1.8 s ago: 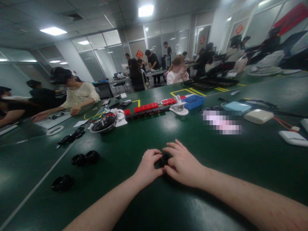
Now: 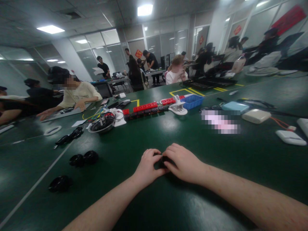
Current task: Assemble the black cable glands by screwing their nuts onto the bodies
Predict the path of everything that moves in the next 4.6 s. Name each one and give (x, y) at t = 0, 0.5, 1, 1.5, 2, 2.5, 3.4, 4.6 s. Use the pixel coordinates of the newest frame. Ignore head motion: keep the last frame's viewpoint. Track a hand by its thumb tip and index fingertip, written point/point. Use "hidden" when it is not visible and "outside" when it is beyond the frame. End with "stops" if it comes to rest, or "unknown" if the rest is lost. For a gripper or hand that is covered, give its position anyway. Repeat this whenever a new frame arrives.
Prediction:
right hand: (167, 162)/(164, 160) (166, 162)/(159, 163) (165, 165)/(165, 170) (167, 158)/(168, 164) (164, 162)/(169, 160) (162, 168)/(165, 158) (164, 171)/(162, 162) (168, 168)/(163, 163)

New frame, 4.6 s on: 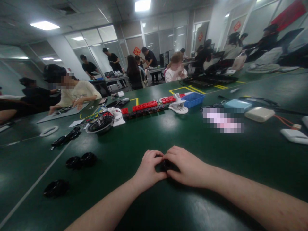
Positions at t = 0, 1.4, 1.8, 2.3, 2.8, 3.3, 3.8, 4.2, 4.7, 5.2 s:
right hand: (169, 171)/(165, 165) (165, 173)/(164, 173) (166, 164)/(168, 165) (164, 167)/(167, 158) (165, 168)/(166, 161) (167, 167)/(163, 163) (169, 166)/(158, 165) (170, 167)/(159, 167) (167, 167)/(160, 164) (167, 172)/(162, 171)

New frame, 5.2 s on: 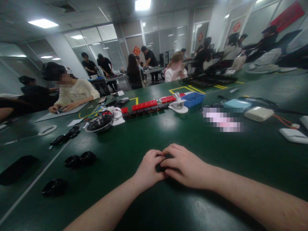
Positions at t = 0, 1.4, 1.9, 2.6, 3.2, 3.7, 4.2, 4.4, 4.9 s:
right hand: (168, 170)/(163, 170) (167, 165)/(170, 158) (164, 173)/(165, 159) (168, 167)/(162, 162) (171, 171)/(161, 170) (171, 171)/(165, 178) (169, 165)/(163, 161) (170, 167)/(164, 162) (169, 168)/(167, 161)

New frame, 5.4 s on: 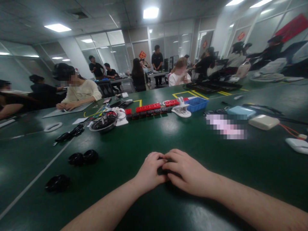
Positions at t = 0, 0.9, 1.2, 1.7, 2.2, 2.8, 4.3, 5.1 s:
right hand: (169, 175)/(163, 173) (168, 165)/(172, 167) (168, 167)/(173, 163) (166, 175)/(168, 162) (167, 175)/(168, 164) (170, 172)/(166, 167) (169, 175)/(171, 179) (166, 166)/(173, 163)

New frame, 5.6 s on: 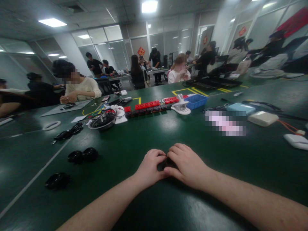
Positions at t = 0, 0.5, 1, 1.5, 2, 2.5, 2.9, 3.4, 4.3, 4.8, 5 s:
right hand: (164, 169)/(168, 161) (164, 170)/(166, 161) (167, 169)/(162, 157) (170, 169)/(163, 163) (172, 170)/(160, 164) (170, 170)/(164, 168) (168, 168)/(162, 161) (169, 169)/(168, 162) (168, 169)/(167, 160) (171, 168)/(166, 164) (172, 169)/(165, 164)

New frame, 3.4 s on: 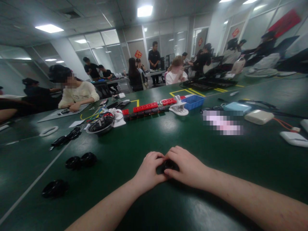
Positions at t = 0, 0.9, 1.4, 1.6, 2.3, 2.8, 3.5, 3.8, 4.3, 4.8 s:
right hand: (168, 171)/(167, 163) (167, 171)/(166, 162) (170, 170)/(166, 166) (171, 170)/(164, 166) (166, 165)/(163, 165) (167, 167)/(166, 162) (169, 165)/(165, 169) (170, 161)/(168, 156) (165, 167)/(170, 162) (171, 167)/(164, 162)

